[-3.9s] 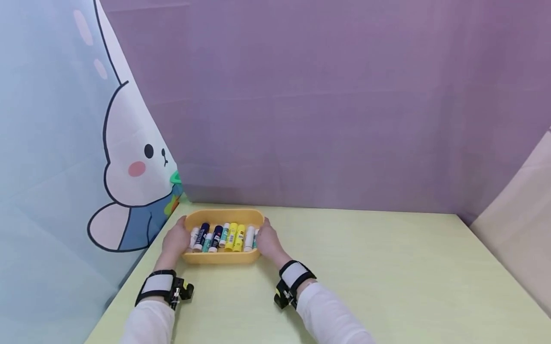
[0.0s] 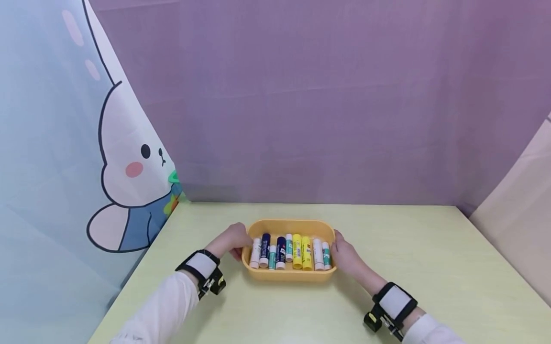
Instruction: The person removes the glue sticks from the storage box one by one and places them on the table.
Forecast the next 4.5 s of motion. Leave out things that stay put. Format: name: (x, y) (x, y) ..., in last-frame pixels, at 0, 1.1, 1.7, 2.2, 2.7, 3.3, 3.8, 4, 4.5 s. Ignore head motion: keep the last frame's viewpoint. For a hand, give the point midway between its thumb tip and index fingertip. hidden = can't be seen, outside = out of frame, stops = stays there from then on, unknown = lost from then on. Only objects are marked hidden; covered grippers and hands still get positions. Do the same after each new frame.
yellow glue stick: (307, 252) (307, 252) (307, 252) (309, 262) (309, 260) (306, 257) (305, 254) (312, 253) (338, 223)
right hand: (333, 236) (305, 218) (297, 239) (301, 247) (301, 248) (296, 247) (297, 247) (301, 241) (327, 219)

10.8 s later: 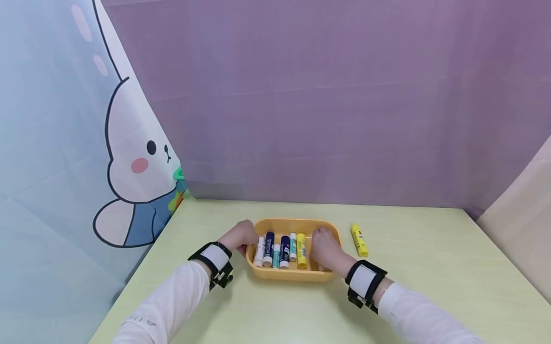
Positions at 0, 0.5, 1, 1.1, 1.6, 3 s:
white glue stick: hidden (318, 263) (317, 262) (317, 261) (318, 256) (357, 206)
right hand: (313, 244) (308, 251) (307, 252) (307, 252) (308, 248) (349, 202)

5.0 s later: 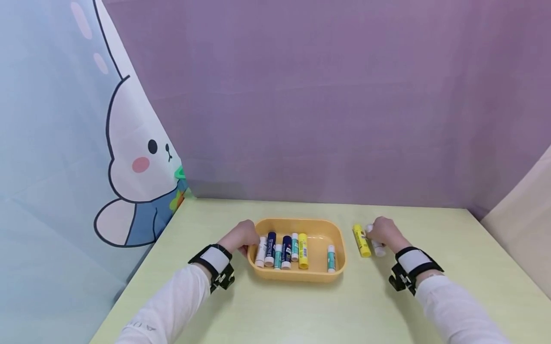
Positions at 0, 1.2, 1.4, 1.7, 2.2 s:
right hand: (372, 236) (372, 237) (372, 237) (372, 237) (374, 222)

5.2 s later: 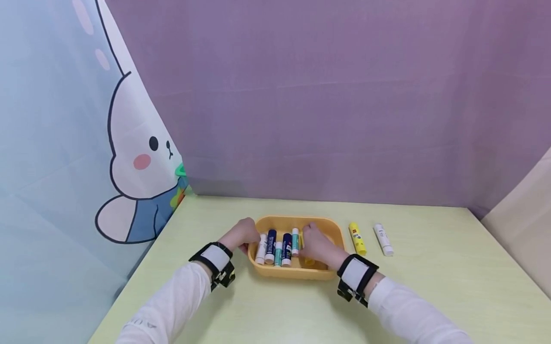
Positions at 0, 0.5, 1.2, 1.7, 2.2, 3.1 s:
yellow glue stick: (306, 251) (308, 247) (308, 247) (310, 244) (311, 233) (354, 213)
right hand: (299, 242) (304, 244) (303, 247) (304, 246) (305, 235) (345, 212)

